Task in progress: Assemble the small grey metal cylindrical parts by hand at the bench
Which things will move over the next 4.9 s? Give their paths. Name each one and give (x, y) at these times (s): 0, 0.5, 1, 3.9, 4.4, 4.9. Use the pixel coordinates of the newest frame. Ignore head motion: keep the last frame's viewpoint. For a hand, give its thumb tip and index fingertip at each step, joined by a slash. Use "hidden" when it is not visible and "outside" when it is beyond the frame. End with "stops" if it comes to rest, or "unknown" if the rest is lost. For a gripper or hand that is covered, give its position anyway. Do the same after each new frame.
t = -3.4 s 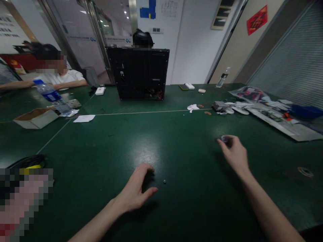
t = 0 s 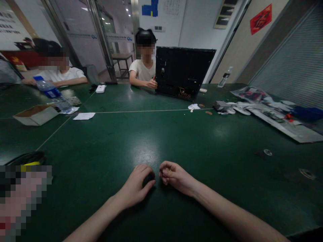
silver cylindrical motor: (304, 175) (304, 175) (304, 175) hidden (206, 154) (159, 188)
tiny metal pinion gear: (161, 170) (176, 149) hidden hidden hidden hidden
left hand: (154, 181)/(156, 179) (154, 181)/(155, 179) (154, 182)/(155, 179) (155, 181)/(156, 179) (155, 182)/(156, 180) (149, 176)/(154, 173)
right hand: (163, 173)/(161, 169) (177, 152)/(175, 148) (268, 151)/(269, 150) unknown

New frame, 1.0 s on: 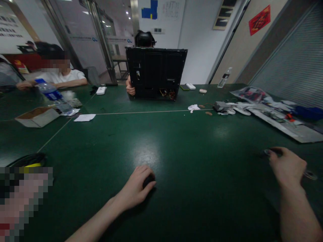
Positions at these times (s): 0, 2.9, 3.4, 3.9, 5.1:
silver cylindrical motor: (309, 175) hidden (207, 155) (159, 189) (158, 185)
left hand: (155, 183)/(155, 180) (156, 182)/(157, 180) (156, 183)/(157, 181) (150, 176)/(155, 174) (157, 193)/(160, 183)

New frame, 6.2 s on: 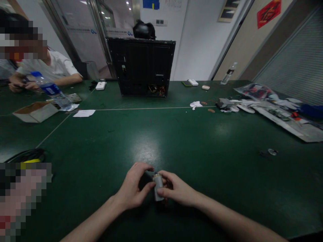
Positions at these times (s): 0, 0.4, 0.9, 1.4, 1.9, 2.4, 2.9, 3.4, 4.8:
silver cylindrical motor: (158, 187) (159, 185) (157, 181) (157, 179) (158, 181) (158, 184) (159, 185) (161, 189) (164, 191)
left hand: (152, 182)/(154, 172) (153, 183)/(157, 175) (153, 177)/(156, 171) (156, 194)/(158, 169) (158, 195)/(159, 170) (156, 196)/(160, 173) (157, 197)/(161, 176) (163, 201)/(163, 178) (160, 200)/(165, 187)
right hand: (157, 194)/(155, 184) (158, 193)/(155, 183) (160, 181)/(151, 175) (159, 184)/(154, 175) (160, 187)/(152, 173) (158, 191)/(153, 175) (158, 195)/(154, 178) (163, 189)/(154, 180) (167, 201)/(158, 185)

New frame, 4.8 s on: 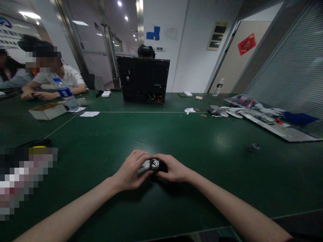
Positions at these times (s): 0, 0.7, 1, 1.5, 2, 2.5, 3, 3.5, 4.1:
tiny metal pinion gear: hidden hidden hidden hidden hidden hidden (155, 156) (160, 161) hidden
right hand: (157, 176)/(150, 161) (158, 175)/(150, 161) (155, 172)/(151, 159) (156, 153)/(154, 153) (155, 168)/(152, 156) (157, 167)/(151, 160) (157, 156)/(155, 156) (161, 162)/(160, 162) (154, 169)/(151, 159)

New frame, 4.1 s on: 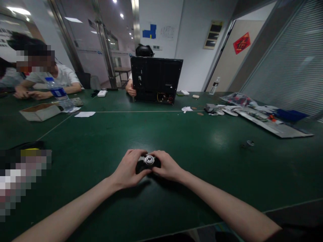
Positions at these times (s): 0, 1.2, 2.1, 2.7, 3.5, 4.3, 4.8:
silver cylindrical motor: (149, 161) (280, 156) stops
tiny metal pinion gear: hidden (158, 161) (152, 159) stops
left hand: (149, 170)/(148, 156) (151, 172)/(151, 158) (148, 169)/(150, 160) stops
right hand: (151, 169)/(147, 158) (240, 145)/(252, 133) (152, 159)/(152, 160) (154, 158)/(152, 157) (154, 158)/(149, 157) stops

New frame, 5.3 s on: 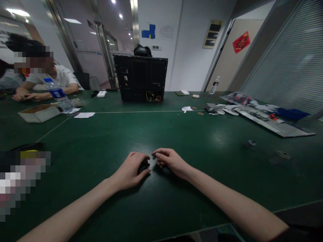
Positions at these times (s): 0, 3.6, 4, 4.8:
dark cylindrical gear housing: (251, 143) (215, 141) (156, 170) (154, 169)
right hand: (155, 155)/(152, 155) (215, 142)/(212, 139) (162, 171)/(152, 167) (154, 178)/(149, 160)

